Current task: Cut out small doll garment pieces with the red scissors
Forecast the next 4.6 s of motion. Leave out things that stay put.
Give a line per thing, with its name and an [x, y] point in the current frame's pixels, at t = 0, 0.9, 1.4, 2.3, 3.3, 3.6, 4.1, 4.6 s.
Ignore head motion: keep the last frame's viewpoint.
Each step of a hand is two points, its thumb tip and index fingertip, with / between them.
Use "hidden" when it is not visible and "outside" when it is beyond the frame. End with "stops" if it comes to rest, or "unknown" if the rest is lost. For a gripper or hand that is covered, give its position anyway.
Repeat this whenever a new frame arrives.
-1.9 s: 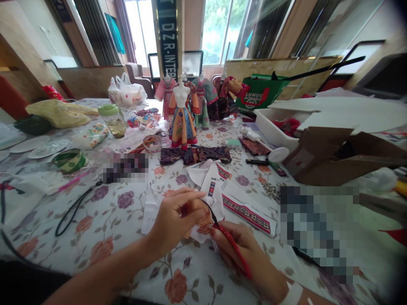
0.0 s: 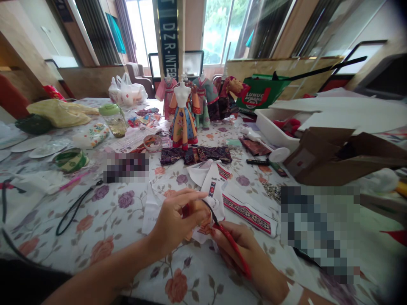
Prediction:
red-handled scissors: [226, 236] [234, 229] [232, 230] [227, 232] [229, 236] stops
orange garment piece printed on white fabric: [201, 219] [199, 218] [201, 216] [195, 212] [198, 218] stops
left hand: [204, 211]/[209, 195] [207, 211]/[206, 188] [202, 202]/[204, 198] [195, 194]/[197, 188] [203, 205]/[202, 192] [202, 205]/[203, 191] stops
right hand: [207, 228]/[222, 250] [217, 217]/[227, 242] unknown

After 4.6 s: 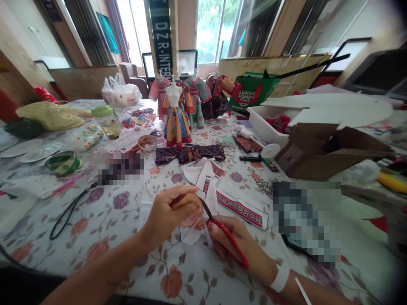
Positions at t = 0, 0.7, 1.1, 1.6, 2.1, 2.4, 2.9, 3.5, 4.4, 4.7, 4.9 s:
red-handled scissors: [221, 230] [220, 230] [220, 230] [209, 230] [197, 211] [208, 211] [220, 234] [221, 235] [219, 234] stops
orange garment piece printed on white fabric: [191, 215] [191, 216] [191, 216] [189, 219] [178, 213] [192, 217] [183, 211] [184, 216] [187, 217] stops
left hand: [195, 204]/[198, 190] [195, 205]/[198, 191] [194, 202]/[197, 188] [199, 198]/[206, 206] [186, 183]/[190, 187] [196, 194]/[198, 196] [185, 195]/[188, 181] [191, 207]/[197, 188] [193, 208]/[199, 193] stops
right hand: [205, 222]/[219, 246] [205, 219]/[219, 245] [203, 224]/[218, 245] [198, 226]/[201, 245] [205, 215]/[202, 205] [209, 212]/[208, 202] [208, 234]/[221, 243] [212, 238]/[222, 246] [205, 235]/[220, 243] [206, 232]/[221, 243] [207, 231]/[220, 242]

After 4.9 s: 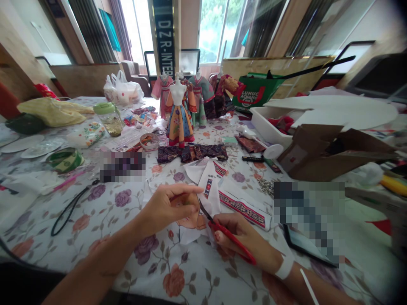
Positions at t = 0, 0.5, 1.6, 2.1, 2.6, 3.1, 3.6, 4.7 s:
orange garment piece printed on white fabric: [191, 215] [190, 216] [190, 216] [190, 216] [190, 217] [188, 216] [188, 214] [186, 209]
left hand: [197, 207]/[203, 190] [197, 209]/[203, 191] [198, 210]/[203, 191] [198, 209]/[203, 191] [198, 209]/[203, 191] [197, 209]/[203, 191] [199, 209]/[202, 186] [194, 200]/[195, 176]

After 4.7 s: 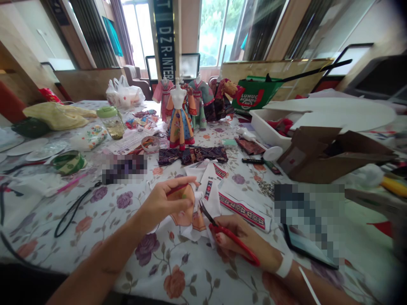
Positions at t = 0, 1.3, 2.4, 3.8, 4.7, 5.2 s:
orange garment piece printed on white fabric: [186, 210] [189, 215] [193, 220] stops
left hand: [194, 202]/[195, 178] [200, 211]/[203, 186] [205, 218]/[209, 192] [202, 206]/[203, 190] stops

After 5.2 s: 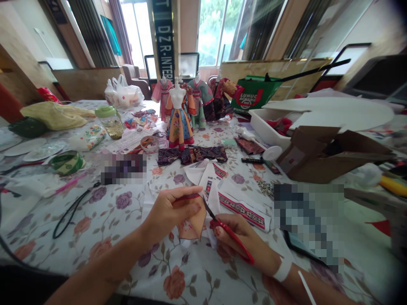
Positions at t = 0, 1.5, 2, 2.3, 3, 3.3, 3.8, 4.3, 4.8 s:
orange garment piece printed on white fabric: [192, 220] [193, 221] [192, 221] [193, 220] [191, 213] stops
left hand: [201, 206]/[201, 189] [202, 207]/[202, 190] [202, 207]/[202, 190] [202, 208]/[203, 190] [200, 203]/[200, 196] [198, 199]/[194, 201] [201, 199]/[194, 209] [203, 202]/[192, 216] [203, 202]/[193, 216]
right hand: [212, 227]/[223, 242] [212, 228]/[222, 241] [212, 227]/[222, 240] [212, 228]/[223, 240] [209, 225]/[223, 236] [204, 233]/[218, 240] [204, 232]/[215, 239] [209, 227]/[218, 239] [208, 229]/[219, 240]

